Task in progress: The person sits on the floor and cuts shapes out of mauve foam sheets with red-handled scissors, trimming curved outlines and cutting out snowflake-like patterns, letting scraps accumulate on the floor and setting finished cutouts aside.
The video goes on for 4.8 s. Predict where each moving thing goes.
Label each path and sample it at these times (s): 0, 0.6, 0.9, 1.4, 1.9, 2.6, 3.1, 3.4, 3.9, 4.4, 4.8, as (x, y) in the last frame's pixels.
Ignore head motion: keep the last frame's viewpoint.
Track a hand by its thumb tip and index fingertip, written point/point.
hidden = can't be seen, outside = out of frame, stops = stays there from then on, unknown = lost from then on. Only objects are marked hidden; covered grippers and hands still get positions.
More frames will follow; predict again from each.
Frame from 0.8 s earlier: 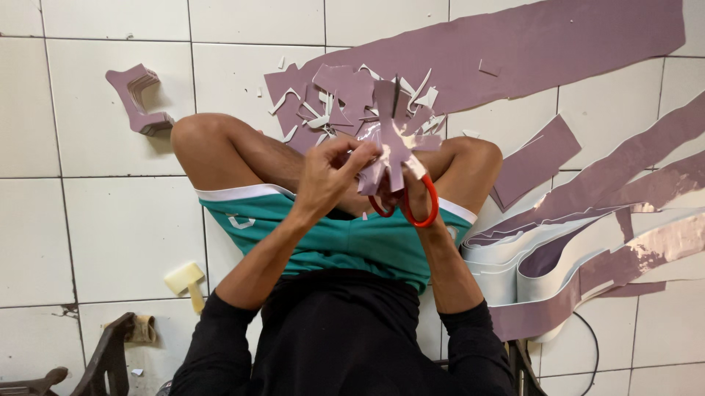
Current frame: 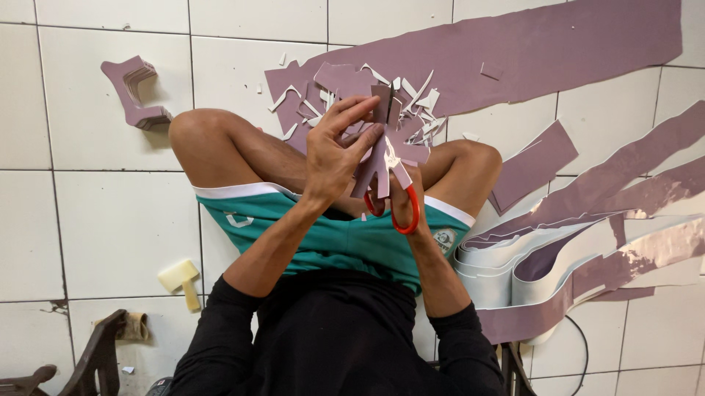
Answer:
red-handled scissors: (392, 171) (389, 168) (371, 172) (394, 157) (428, 182) (383, 170) (397, 176) (396, 176) (397, 177) (405, 178) (404, 180)
mauve snowflake-shaped cutout: (374, 137) (319, 96) (212, 29) (206, 28) stops
notched mauve foam piece: (342, 81) (342, 81) (342, 81) (342, 81) (352, 93) (339, 52) (368, 65) (368, 65) (368, 70) (380, 92) (379, 105)
glossy mauve foam offcut: (411, 155) (374, 162) stops
left hand: (379, 131)/(376, 98) (305, 86)/(297, 61) (196, 11)/outside (262, 38)/(262, 28) (344, 78)/(343, 35) (343, 91)/(336, 79) (373, 115)/(368, 103) (374, 115)/(369, 103) (374, 117)/(364, 87) (376, 123)/(369, 95) (368, 114)/(359, 79)
right hand: (389, 168)/(371, 176) (381, 167)/(371, 177) (362, 173)/(356, 182) (388, 158)/(378, 167) (421, 182)/(408, 188) (374, 173)/(369, 169) (385, 176)/(378, 165) (381, 178)/(378, 165) (381, 175)/(379, 180) (387, 171)/(385, 184) (389, 179)/(379, 183)

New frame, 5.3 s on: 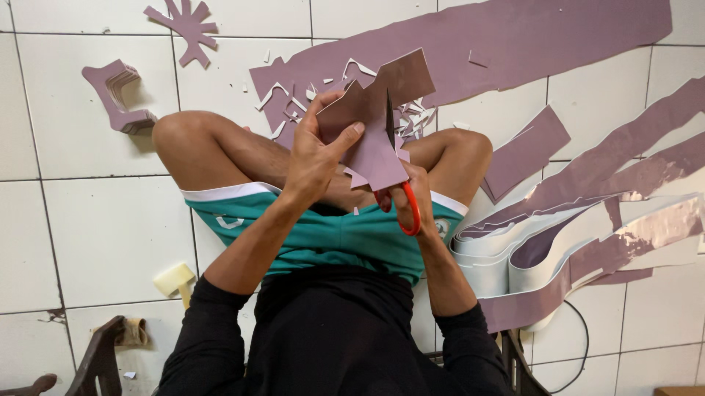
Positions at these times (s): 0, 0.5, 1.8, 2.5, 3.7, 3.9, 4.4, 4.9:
red-handled scissors: (401, 174) (400, 186) (390, 198) (398, 196) (381, 170) (380, 171) (415, 150) (363, 169)
notched mauve foam piece: (372, 119) (368, 128) (382, 141) (390, 155) (332, 170) (330, 170) (332, 157) (283, 71)
left hand: (360, 127)/(349, 96) (358, 109)/(350, 67) (353, 119)/(344, 101) (364, 128)/(358, 89) (341, 126)/(349, 117) (339, 127)/(345, 124) (335, 135)/(352, 135) (310, 91)/(320, 88)
right hand: (386, 175)/(383, 190) (388, 191)/(391, 207) (379, 179)/(366, 190) (376, 168)/(365, 176) (368, 172)/(358, 169) (370, 174)/(361, 185) (383, 147)/(393, 140) (357, 175)/(350, 168)

